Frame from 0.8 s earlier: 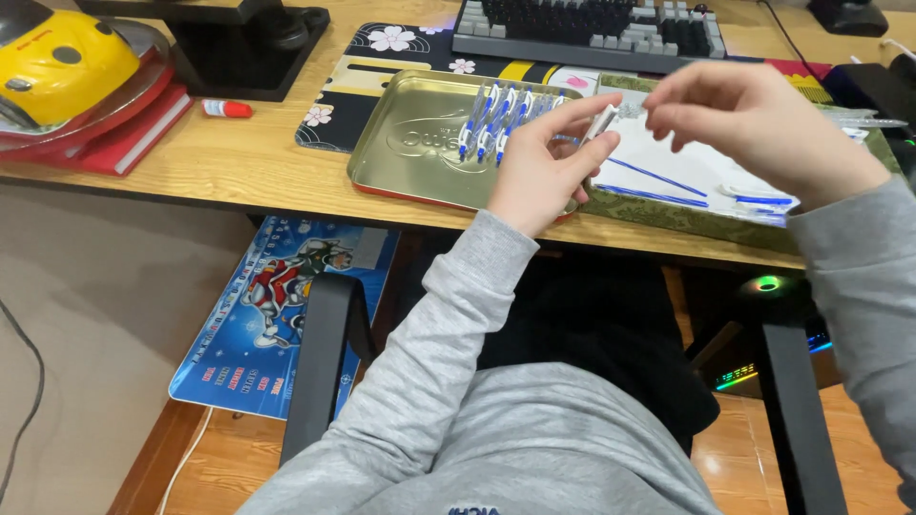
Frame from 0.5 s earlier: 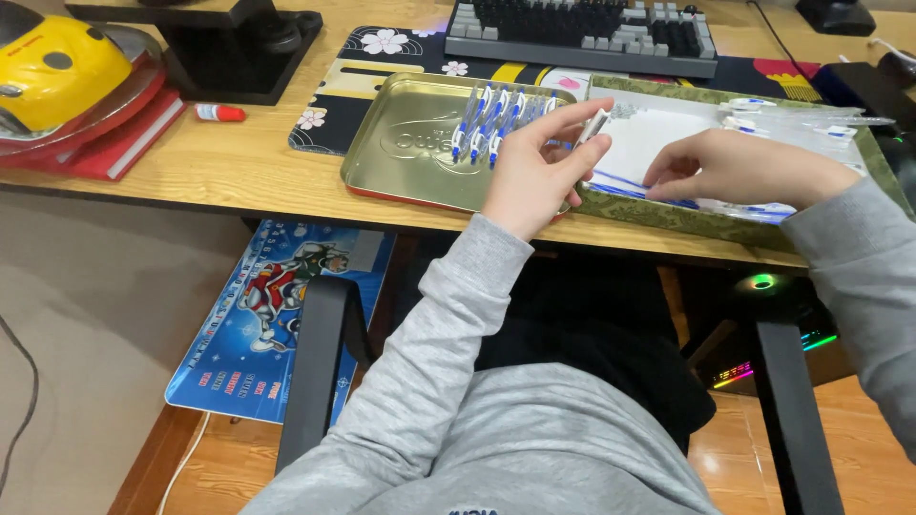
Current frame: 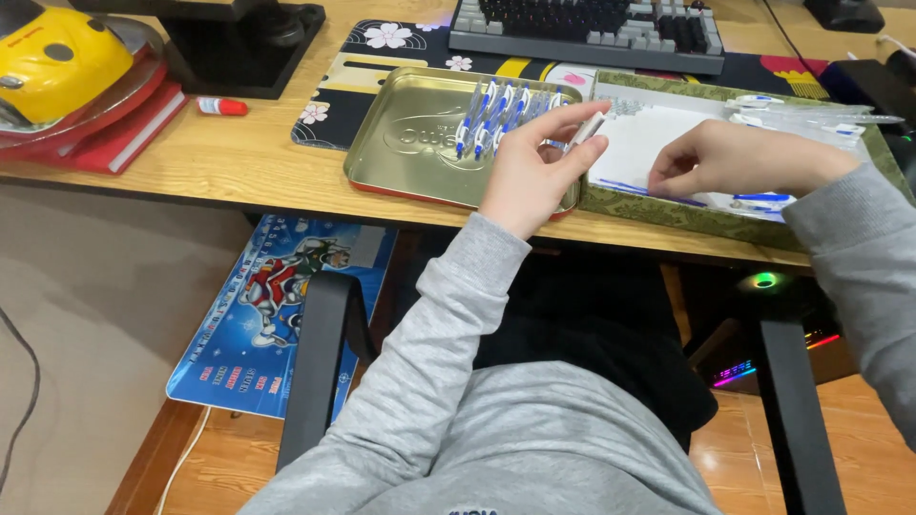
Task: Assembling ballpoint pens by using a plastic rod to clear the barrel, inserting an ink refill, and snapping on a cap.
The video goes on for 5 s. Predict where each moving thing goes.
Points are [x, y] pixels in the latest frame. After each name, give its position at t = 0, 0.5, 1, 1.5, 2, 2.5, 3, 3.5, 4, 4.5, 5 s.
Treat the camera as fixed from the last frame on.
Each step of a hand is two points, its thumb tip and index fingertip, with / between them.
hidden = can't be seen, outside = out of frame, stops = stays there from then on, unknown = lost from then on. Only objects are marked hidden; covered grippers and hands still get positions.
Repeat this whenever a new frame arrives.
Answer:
clear pen barrel with white clip: [584, 134] [576, 153] [582, 154] [561, 140] [574, 142] [570, 146] [597, 160] [608, 163] [604, 158] [605, 161] [609, 171]
thin blue ink refill: [644, 192] [673, 129] [675, 125] hidden hidden hidden hidden hidden hidden hidden hidden
blue plastic pen cap: hidden hidden hidden hidden hidden hidden [755, 131] [716, 128] [674, 124] [671, 132] [656, 153]
left hand: [601, 141]/[608, 107] [606, 145]/[612, 141] [611, 149]/[615, 145] [593, 129]/[571, 74] [605, 132]/[593, 88] [600, 139]/[601, 126] [636, 149]/[643, 143] [647, 158]/[654, 133] [639, 146]/[641, 140] [641, 152]/[651, 139] [657, 166]/[652, 139]
right hand: [651, 190]/[660, 204] [678, 123]/[685, 135] [680, 122]/[683, 129] [840, 153]/[843, 147] [846, 194]/[857, 190] [858, 173]/[867, 170] [786, 84]/[776, 57] [654, 140]/[665, 129] [708, 110]/[705, 102] [693, 120]/[697, 116] [668, 152]/[667, 154]

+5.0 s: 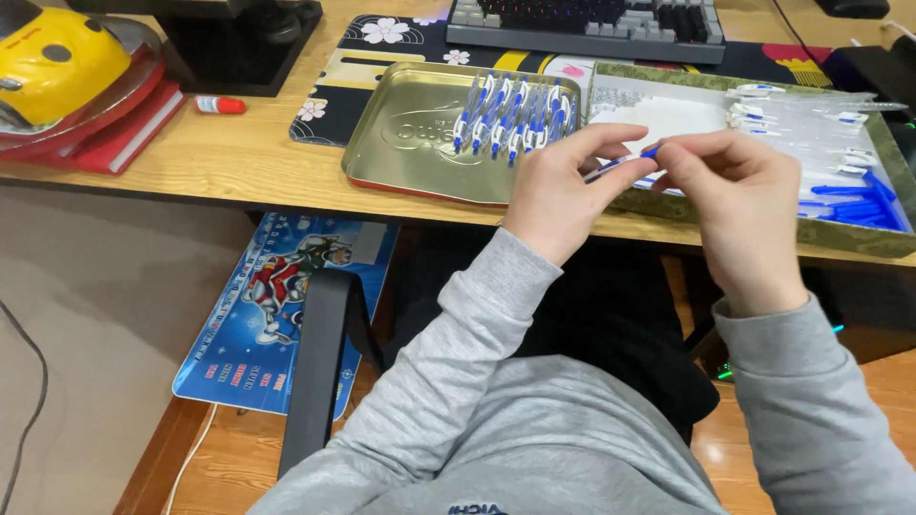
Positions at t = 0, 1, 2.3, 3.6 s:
clear pen barrel with white clip: [603, 170] [421, 85] [411, 87] hidden
left hand: [650, 165]/[645, 138] [428, 95]/[433, 58] [398, 104]/[406, 108] [455, 101]/[462, 118]
right hand: [662, 150]/[660, 153] [754, 131]/[717, 128] [747, 139]/[720, 134] [768, 145]/[735, 150]

